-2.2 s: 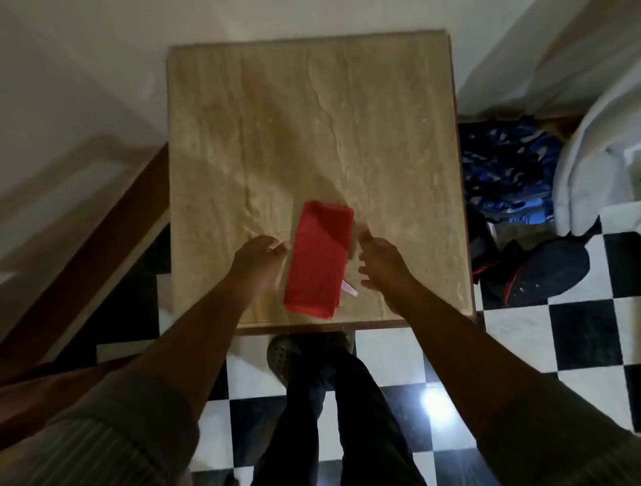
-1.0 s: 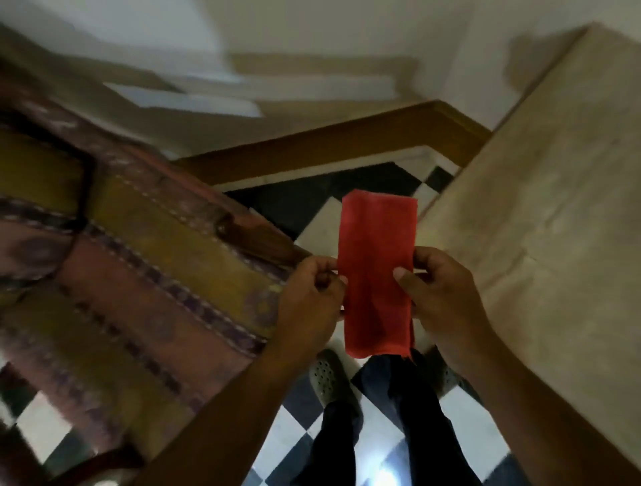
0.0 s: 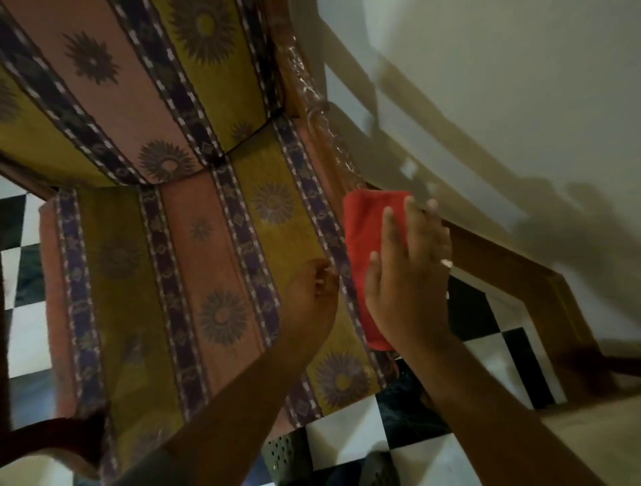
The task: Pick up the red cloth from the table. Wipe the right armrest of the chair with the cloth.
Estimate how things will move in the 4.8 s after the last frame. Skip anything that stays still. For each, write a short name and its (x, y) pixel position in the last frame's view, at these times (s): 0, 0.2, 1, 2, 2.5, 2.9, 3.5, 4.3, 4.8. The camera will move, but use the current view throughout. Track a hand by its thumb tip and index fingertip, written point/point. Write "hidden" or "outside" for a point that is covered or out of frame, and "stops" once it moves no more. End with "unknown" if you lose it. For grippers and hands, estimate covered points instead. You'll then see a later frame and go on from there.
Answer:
folded red cloth: (383, 269) (382, 269) (367, 244) (335, 159) (313, 123) (310, 110) (306, 92) (299, 69) (304, 89)
left hand: (333, 267)/(335, 262) (317, 285)/(303, 245) (302, 286)/(290, 232) (291, 218)/(277, 167) (291, 218)/(274, 172) stops
right hand: (373, 250)/(392, 213) (349, 265)/(370, 219) (349, 242)/(354, 197) (310, 158)/(306, 119) (294, 128)/(287, 89) (291, 104)/(298, 65) (284, 80)/(296, 40) (271, 72)/(274, 24) (275, 105)/(278, 47)

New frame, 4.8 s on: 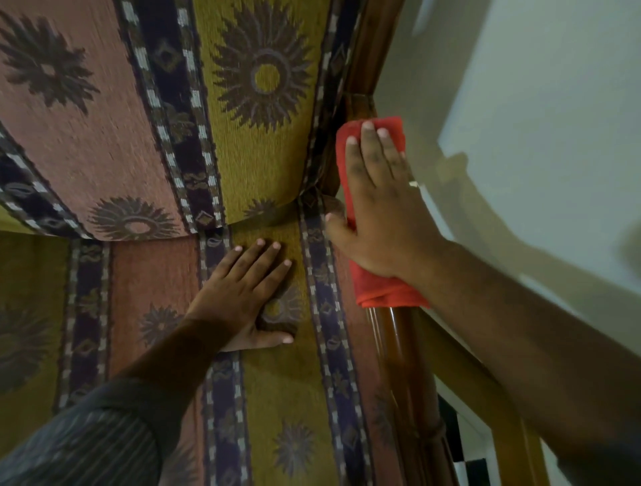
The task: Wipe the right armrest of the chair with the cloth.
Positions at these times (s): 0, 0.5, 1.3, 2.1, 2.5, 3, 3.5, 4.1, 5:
folded red cloth: (381, 212) (393, 267) (392, 267) (427, 467) (423, 441) (380, 226) (385, 232) (380, 196) (380, 230)
left hand: (293, 338)/(283, 261) (293, 337)/(284, 259) (296, 345)/(286, 267) (277, 385)/(277, 299) (280, 388)/(278, 301) (281, 387)/(278, 301) (281, 387)/(276, 303) stops
right hand: (328, 212)/(355, 135) (353, 252)/(368, 186) (357, 251)/(368, 190) (397, 443)/(411, 376) (393, 406)/(401, 334) (346, 203)/(370, 144) (353, 200)/(369, 146) (343, 158)/(361, 106) (344, 220)/(355, 153)

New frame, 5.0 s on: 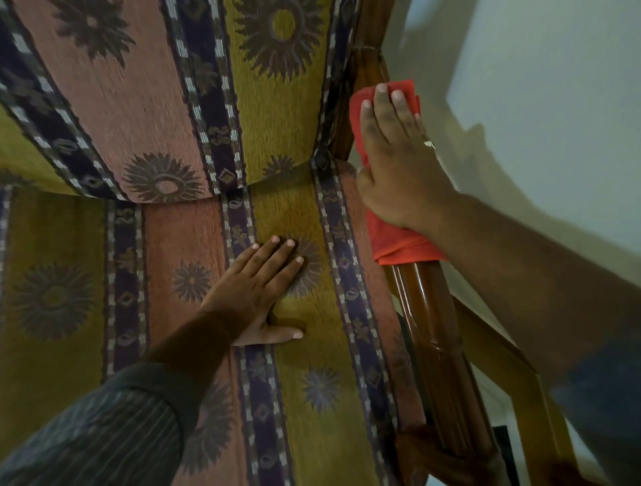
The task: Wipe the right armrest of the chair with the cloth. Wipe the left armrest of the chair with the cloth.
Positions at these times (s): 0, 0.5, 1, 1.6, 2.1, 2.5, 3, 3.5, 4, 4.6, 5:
folded red cloth: (396, 173) (431, 293) (448, 366) (412, 375) outside outside outside outside outside outside outside
left hand: (303, 331)/(295, 257) (303, 328)/(297, 255) (320, 323)/(297, 277) (369, 333)/(368, 362) outside outside outside outside outside outside outside
right hand: (360, 166)/(369, 98) (391, 273)/(406, 212) (480, 309)/(497, 274) (464, 314)/(445, 349) outside outside outside (23, 466)/(12, 388) (8, 468)/(25, 363) (15, 451)/(38, 348) (15, 453)/(46, 351)

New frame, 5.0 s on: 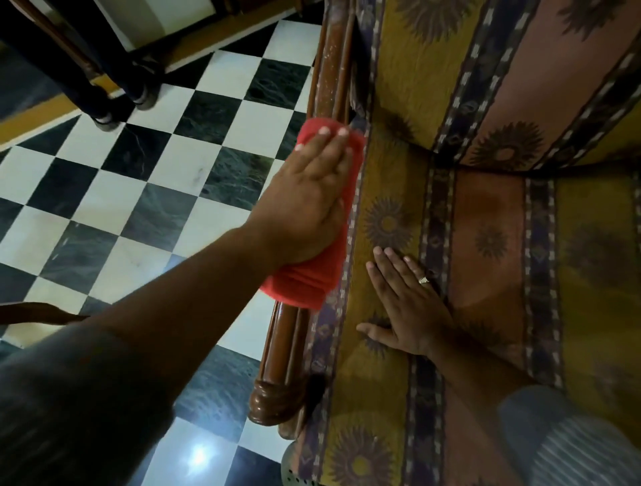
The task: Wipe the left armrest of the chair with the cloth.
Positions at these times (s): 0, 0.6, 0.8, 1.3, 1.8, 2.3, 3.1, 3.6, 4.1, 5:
folded red cloth: (316, 213) (328, 151) (334, 112) (341, 99) (341, 100) (337, 87) (338, 94) (333, 98) (335, 94) (333, 130)
left hand: (345, 194)/(348, 141) (359, 137)/(363, 87) (364, 91)/(357, 31) (379, 106)/(358, 27) (387, 95)/(346, 17) (391, 86)/(348, 4) (402, 103)/(358, 16) (363, 87)/(360, 14) (369, 84)/(344, 7) (365, 112)/(353, 47)
right hand: (358, 325)/(374, 263) (371, 294)/(370, 237) (377, 257)/(373, 198) stops

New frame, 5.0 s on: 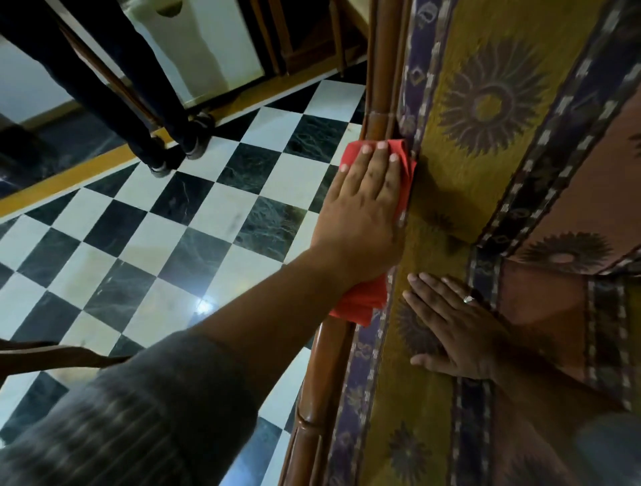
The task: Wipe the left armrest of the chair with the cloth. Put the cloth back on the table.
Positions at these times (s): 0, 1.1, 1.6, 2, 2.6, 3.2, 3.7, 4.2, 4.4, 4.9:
folded red cloth: (368, 231) (361, 288) (334, 376) (323, 439) (312, 473) outside outside hidden hidden hidden
left hand: (403, 216)/(393, 152) (411, 297)/(389, 212) (370, 359)/(370, 281) (370, 431)/(360, 343) (332, 425)/(302, 349) (339, 458)/(344, 461) outside unknown
right hand: (410, 356)/(409, 289) (408, 355)/(411, 292) (408, 371)/(425, 306) (413, 381)/(433, 323) (415, 370)/(425, 362) outside unknown

